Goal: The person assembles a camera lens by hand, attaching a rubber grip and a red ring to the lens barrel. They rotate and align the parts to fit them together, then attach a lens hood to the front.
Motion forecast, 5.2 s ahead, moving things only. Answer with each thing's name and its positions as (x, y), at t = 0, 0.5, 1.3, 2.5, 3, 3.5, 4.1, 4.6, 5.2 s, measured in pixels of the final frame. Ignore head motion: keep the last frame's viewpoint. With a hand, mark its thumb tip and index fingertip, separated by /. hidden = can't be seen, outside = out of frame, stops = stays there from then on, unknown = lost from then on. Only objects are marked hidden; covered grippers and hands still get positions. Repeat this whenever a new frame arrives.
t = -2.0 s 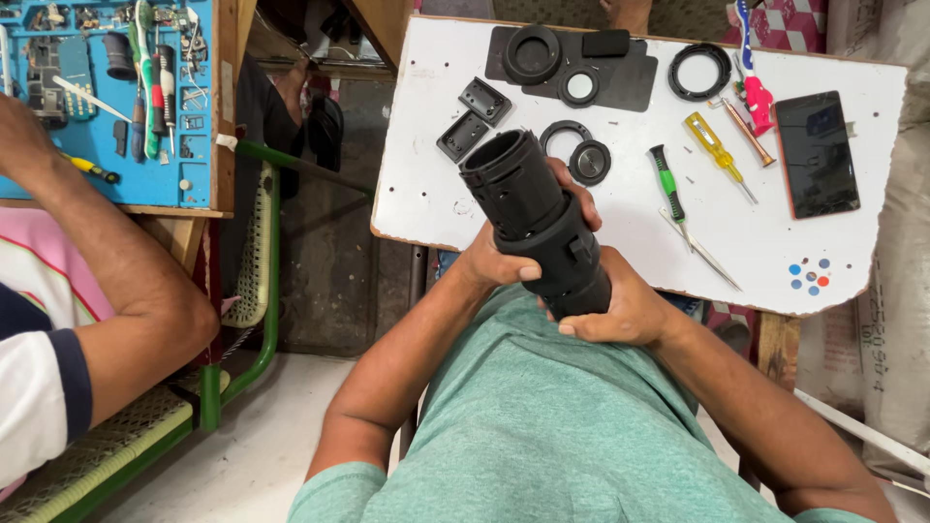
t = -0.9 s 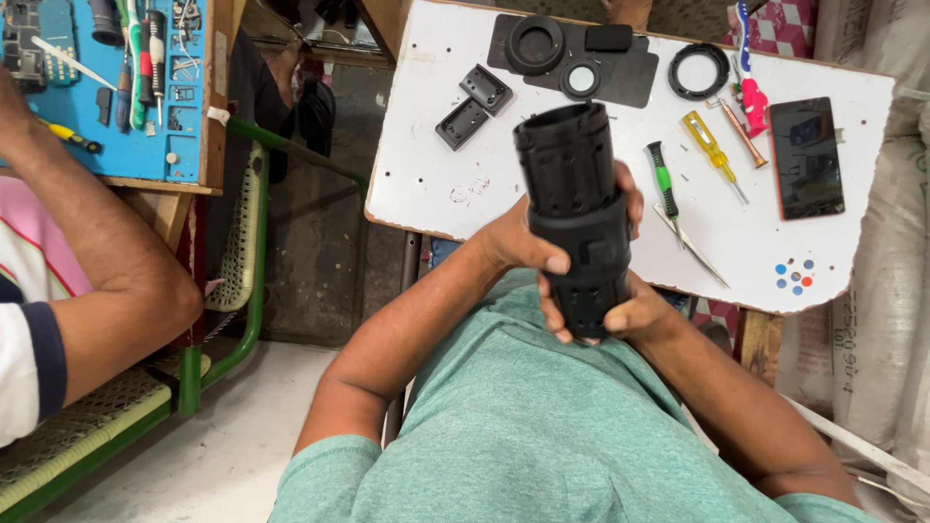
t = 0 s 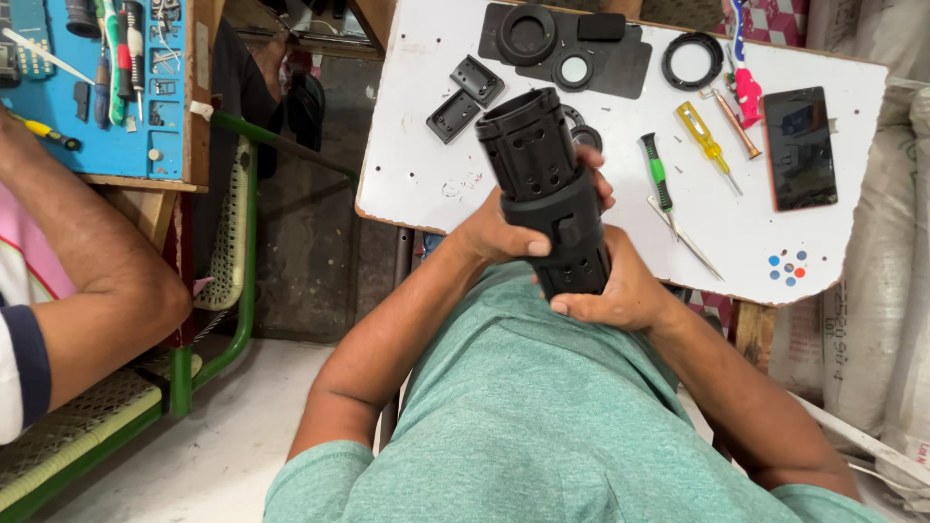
black cylindrical barrel with rubber grip: (548, 199) (568, 194) (543, 222) (575, 203) (568, 215) (563, 205) (567, 211) (557, 210) (546, 208)
left hand: (547, 249)/(594, 156) (562, 222)/(597, 145) (513, 272)/(590, 195) (571, 220)/(603, 155) (568, 268)/(614, 174) (561, 210)/(573, 165) (579, 236)/(569, 162) (552, 220)/(559, 163) (515, 205)/(564, 154)
right hand: (557, 306)/(544, 261) (585, 291)/(553, 234) (563, 326)/(532, 252) (613, 298)/(551, 255) (633, 303)/(549, 280) (577, 296)/(548, 260) (599, 244)/(621, 216) (586, 255)/(606, 220) (543, 273)/(566, 208)

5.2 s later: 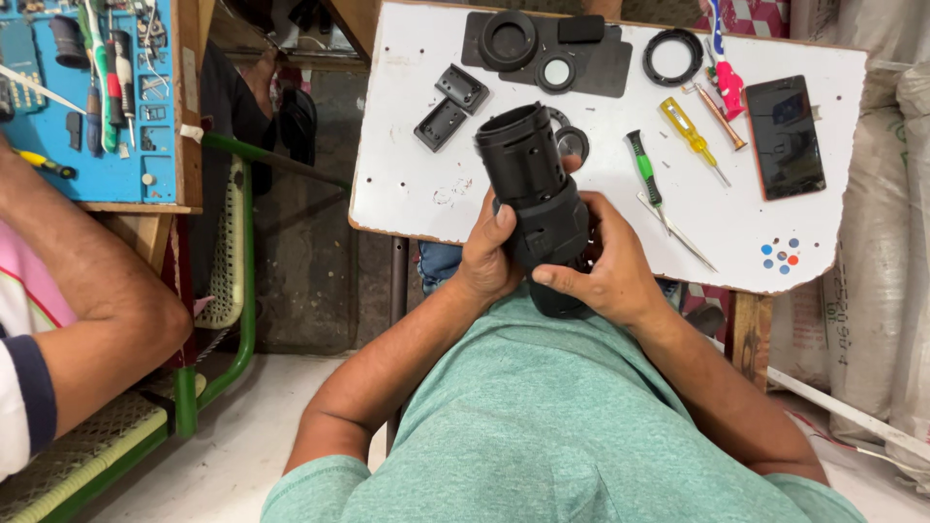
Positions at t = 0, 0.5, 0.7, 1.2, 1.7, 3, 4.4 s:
black cylindrical barrel with rubber grip: (538, 209) (521, 188) (517, 206) (506, 209) (516, 193) (548, 176) (515, 186)
left hand: (506, 208)/(553, 155) (521, 246)/(521, 127) (515, 261)/(519, 144) (527, 250)/(522, 161) (529, 239)/(504, 151) (557, 237)/(523, 173) (473, 173)/(467, 166)
right hand: (539, 274)/(559, 208) (544, 274)/(558, 214) (553, 277)/(569, 203) (541, 272)/(562, 197) (543, 254)/(575, 181) (550, 251)/(597, 171) (523, 247)/(561, 166)

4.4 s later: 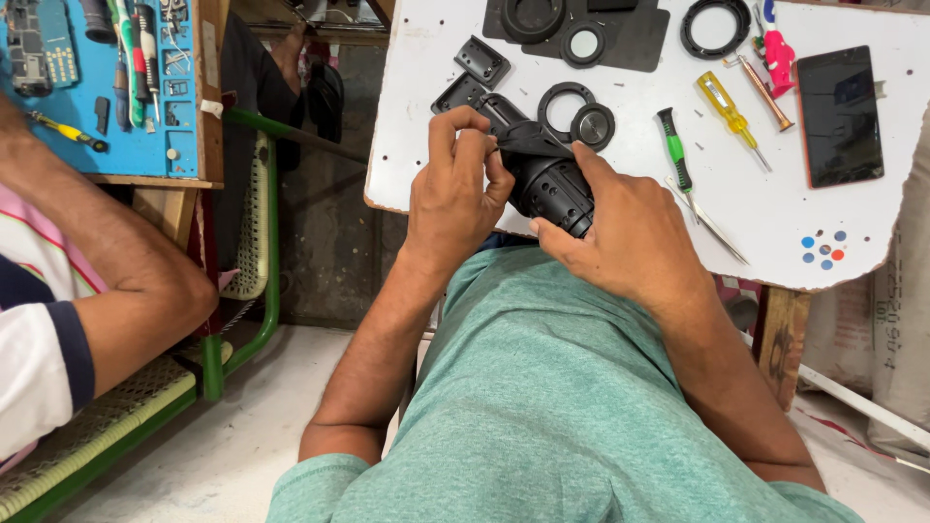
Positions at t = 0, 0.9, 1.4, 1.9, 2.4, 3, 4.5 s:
black cylindrical barrel with rubber grip: (535, 167) (528, 168) (528, 170) (521, 167) (515, 159) (539, 177) (577, 221)
left hand: (492, 153)/(485, 145) (501, 160)/(498, 153) (499, 146)/(495, 142) (487, 143)/(487, 138) (488, 148)/(488, 137) (523, 220)/(417, 122) (567, 292)/(528, 190)
right hand: (541, 232)/(586, 147) (533, 236)/(565, 141) (540, 239)/(565, 146) (520, 234)/(560, 142) (519, 237)/(557, 138) (558, 262)/(614, 171) (583, 281)/(607, 264)

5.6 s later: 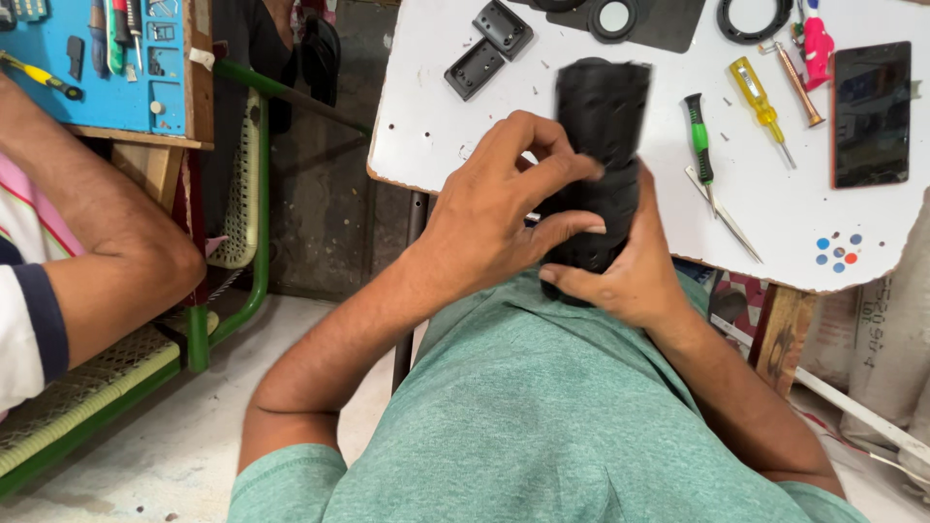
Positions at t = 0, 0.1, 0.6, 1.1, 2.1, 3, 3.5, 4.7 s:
black cylindrical barrel with rubber grip: (596, 182) (583, 192) (568, 182) (554, 191) (544, 190) (542, 192) (536, 185) (556, 206)
left hand: (601, 230)/(592, 171) (591, 238)/(570, 187) (528, 234)/(539, 230) (557, 254)/(533, 234) (554, 258)/(534, 234) (567, 269)/(579, 156) (537, 185)/(550, 158) (547, 147)/(576, 178)
right hand: (550, 273)/(601, 157) (547, 274)/(596, 154) (575, 245)/(613, 134) (569, 241)/(600, 149) (560, 249)/(579, 158) (550, 274)/(572, 175) (555, 248)/(575, 152) (579, 157)/(589, 161)

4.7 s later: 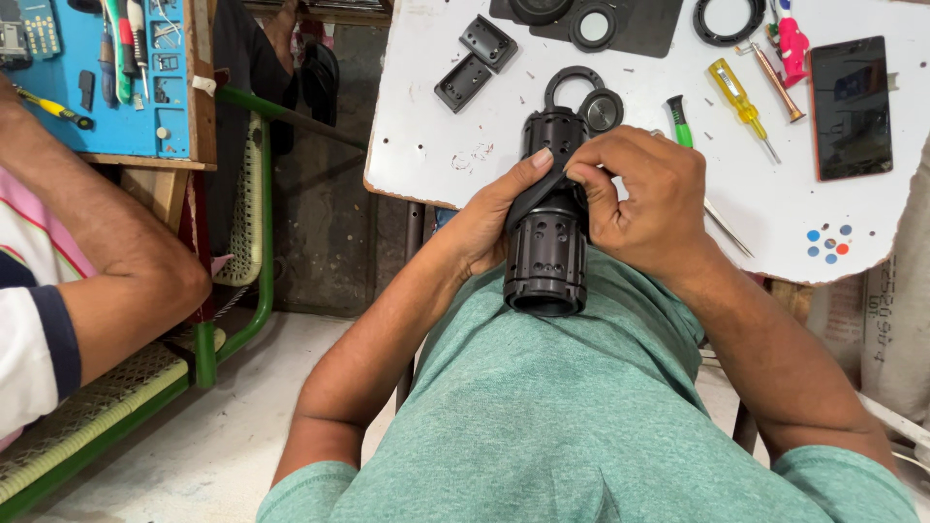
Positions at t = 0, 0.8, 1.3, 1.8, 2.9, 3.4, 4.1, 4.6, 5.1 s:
black cylindrical barrel with rubber grip: (549, 211) (537, 202) (549, 208) (549, 201) (616, 234) (628, 233) (631, 217) (624, 269) (612, 275)
left hand: (538, 154)/(569, 183) (535, 198)/(561, 186) (563, 240)/(544, 169) (549, 260)/(552, 178) (581, 331)/(574, 194) (586, 330)/(555, 192) (586, 320)/(591, 168) (580, 332)/(596, 221) (571, 325)/(596, 234)
right hand: (568, 161)/(578, 165) (556, 199)/(568, 174) (583, 214)/(587, 187) (579, 235)/(598, 182) (633, 276)/(629, 254) (641, 269)/(648, 281) (635, 249)/(633, 255) (645, 296)/(657, 214) (634, 300)/(648, 230)

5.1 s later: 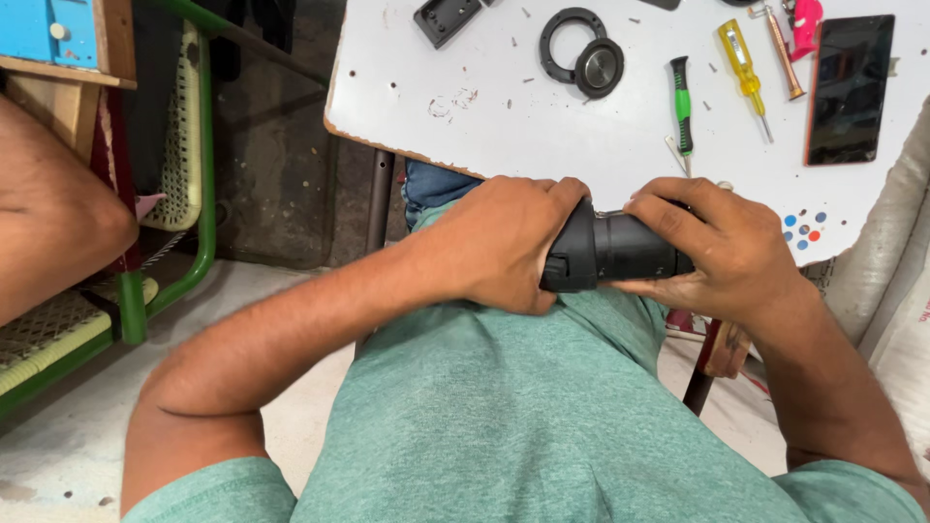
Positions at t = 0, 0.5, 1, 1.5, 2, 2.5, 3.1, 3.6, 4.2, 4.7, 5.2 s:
black cylindrical barrel with rubber grip: (589, 247) (591, 244) (585, 225) (606, 181) (606, 189) (616, 188) (586, 213) (569, 225) (562, 203) (560, 205) (562, 213)
left hand: (542, 296)/(577, 203) (535, 294)/(598, 188) (542, 274)/(570, 189) (588, 255)/(607, 140) (575, 247)/(603, 147) (604, 216)/(625, 149) (569, 246)/(557, 201) (521, 277)/(486, 247) (537, 234)/(551, 129) (546, 257)/(567, 188) (538, 275)/(542, 219)
right hand: (607, 274)/(631, 204) (615, 272)/(641, 201) (610, 261)/(637, 181) (645, 180)/(664, 98) (641, 179)/(659, 112) (660, 138)/(644, 93) (596, 170)/(592, 110) (574, 202)/(573, 129) (566, 144)/(560, 88) (563, 139)/(563, 101) (558, 163)/(566, 108)

